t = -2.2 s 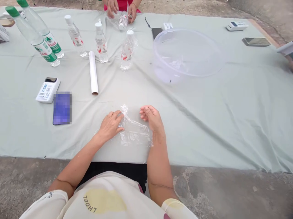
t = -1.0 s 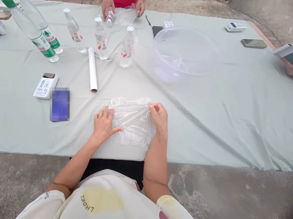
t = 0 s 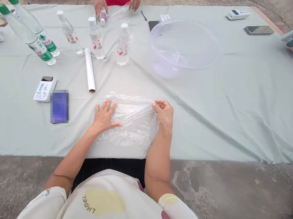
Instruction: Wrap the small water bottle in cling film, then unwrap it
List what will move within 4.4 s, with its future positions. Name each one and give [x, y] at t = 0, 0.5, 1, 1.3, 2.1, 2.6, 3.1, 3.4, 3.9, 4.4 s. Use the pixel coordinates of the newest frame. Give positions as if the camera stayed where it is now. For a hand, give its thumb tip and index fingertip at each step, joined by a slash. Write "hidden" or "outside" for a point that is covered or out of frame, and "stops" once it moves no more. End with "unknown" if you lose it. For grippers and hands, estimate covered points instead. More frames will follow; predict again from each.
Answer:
small water bottle with red and white label: [96, 39] [96, 39] [96, 39] [96, 39] [117, 108] [113, 113] [113, 113] [105, 114] stops
sheet of clear cling film: [130, 120] [131, 116] [132, 114] [135, 115] [132, 117] [132, 117] [130, 116] [124, 118] stops
left hand: [121, 123]/[116, 104] [125, 121]/[115, 99] [103, 68]/[92, 54] [102, 50]/[92, 41] [122, 107]/[123, 107] [117, 113]/[114, 114] [119, 113]/[111, 116] [104, 114]/[102, 113] [103, 131]/[102, 129] [102, 131]/[102, 133]
right hand: [154, 104]/[155, 102] [128, 110]/[127, 101] [115, 124]/[116, 106] [115, 124]/[117, 106] [115, 123]/[118, 102] [118, 123]/[119, 102] [131, 105]/[131, 97] [112, 117]/[113, 110] [105, 122]/[112, 104] [108, 114]/[110, 103]

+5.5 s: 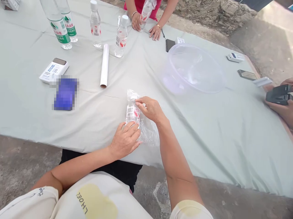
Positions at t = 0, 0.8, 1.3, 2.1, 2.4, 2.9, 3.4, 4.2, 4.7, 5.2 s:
small water bottle with red and white label: [133, 113] [155, 122] [151, 118] [132, 98] [145, 60] [148, 52] stops
sheet of clear cling film: [139, 119] [156, 123] [151, 118] [132, 97] [145, 61] [148, 52] stops
sheet of clear cling film: [193, 68] [193, 68] [193, 68] [193, 68] [193, 68] [193, 68] [190, 74] [135, 111] [129, 113] [134, 120]
left hand: [139, 139]/[140, 133] [164, 175]/[168, 166] [154, 130]/[149, 112] [111, 96]/[127, 99] [130, 101]/[134, 103] [132, 103]/[136, 103] [133, 103]/[137, 104] [131, 108]/[130, 97] [129, 116]/[132, 113] [135, 111]/[132, 112]
right hand: [137, 103]/[134, 103] [154, 115]/[158, 110] [158, 113]/[163, 111] [139, 83]/[138, 84] [152, 45]/[151, 48] [160, 30]/[164, 32] [192, 53]/[191, 58] [125, 123]/[128, 128] [129, 124]/[132, 127] [139, 110]/[137, 103]

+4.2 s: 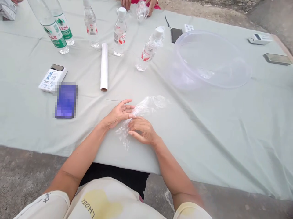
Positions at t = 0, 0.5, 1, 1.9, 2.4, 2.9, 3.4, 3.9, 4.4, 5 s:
small water bottle with red and white label: [120, 33] [120, 33] [120, 33] [120, 33] [120, 33] [120, 33] [120, 33] [119, 30] [119, 43] [120, 118]
sheet of clear cling film: [139, 116] [132, 118] [138, 125] [136, 117] [133, 125] [136, 127] [136, 126] [134, 125] stops
left hand: [133, 114]/[132, 100] [133, 122]/[136, 117] [138, 116]/[135, 118] [108, 115]/[107, 112] [123, 131]/[128, 114] [123, 137]/[123, 113] [128, 109]/[125, 84] [124, 38]/[114, 19] [120, 44]/[117, 40] [123, 112]/[116, 116]
right hand: [128, 130]/[132, 135] [133, 130]/[136, 134] [143, 116]/[140, 106] [190, 108]/[192, 108] [144, 120]/[146, 107] [175, 109]/[176, 106] [127, 134]/[128, 120] [139, 124]/[140, 112] [152, 117]/[153, 108] [151, 116]/[149, 110]

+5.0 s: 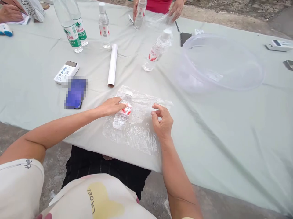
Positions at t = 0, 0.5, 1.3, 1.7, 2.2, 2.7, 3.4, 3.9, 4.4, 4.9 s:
small water bottle with red and white label: [124, 111] [117, 111] [117, 112] [126, 114] [142, 118] [151, 121] [167, 134] [173, 143] [157, 100] [137, 48]
sheet of clear cling film: [137, 122] [137, 122] [137, 123] [139, 125] [148, 120] [154, 122] [166, 133] [172, 143] [158, 100] [137, 48]
left hand: [127, 106]/[120, 109] [112, 102]/[112, 99] [107, 130]/[107, 133] [122, 137]/[124, 139] [143, 150]/[144, 148] [156, 166]/[158, 159] [167, 154]/[160, 131] [161, 161]/[172, 145] [133, 95]/[150, 104] [149, 103]/[154, 107]
right hand: [154, 113]/[153, 106] [128, 123]/[121, 117] [115, 97]/[113, 102] [133, 101]/[129, 106] [159, 110]/[157, 110] [153, 115]/[160, 106] [188, 127]/[196, 117] [195, 130]/[188, 124] [174, 83]/[177, 83] [132, 27]/[134, 28]

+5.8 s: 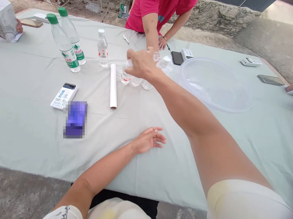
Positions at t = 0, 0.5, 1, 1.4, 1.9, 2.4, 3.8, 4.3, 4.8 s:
small water bottle with red and white label: [128, 71] [136, 116] [131, 115] stops
sheet of clear cling film: [203, 91] [203, 91] [200, 88] [198, 99] [163, 133] [167, 133] [169, 147] [159, 145] [163, 151]
left hand: [159, 129]/[162, 130] [159, 130]/[161, 129] [160, 130]/[163, 130] [151, 123]/[163, 129] [160, 131]/[162, 126] [151, 125]/[151, 129] [146, 144]/[141, 139] [144, 165]/[144, 143] [143, 167]/[145, 138]
right hand: [123, 69]/[126, 63] [133, 111]/[137, 103] [200, 93]/[204, 92] [190, 125]/[183, 122] [177, 136]/[163, 136] [183, 133]/[185, 132] [203, 136]/[198, 132] [182, 130]/[180, 125] [132, 133]/[135, 112]

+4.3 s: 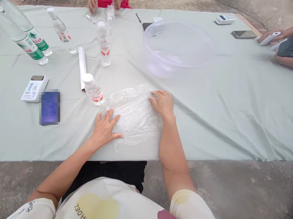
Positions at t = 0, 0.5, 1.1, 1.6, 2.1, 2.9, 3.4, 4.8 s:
small water bottle with red and white label: [94, 90] [94, 92] [121, 114] [114, 120] [116, 120] [136, 115] [144, 115] [121, 94]
sheet of clear cling film: [134, 116] [134, 119] [124, 120] [127, 119] [133, 118] [145, 109] [144, 110] [128, 90]
left hand: [121, 135]/[119, 116] [120, 137]/[119, 112] [116, 134]/[115, 108] [101, 117]/[101, 119] [110, 122]/[108, 127] [150, 132]/[150, 127] [170, 148]/[167, 133] [115, 112]/[114, 96]
right hand: [151, 98]/[151, 94] [98, 107]/[98, 87] [122, 114]/[122, 116] [112, 125]/[121, 117] [119, 129]/[118, 120] [134, 111]/[129, 109] [138, 108]/[143, 105] [128, 83]/[147, 68]

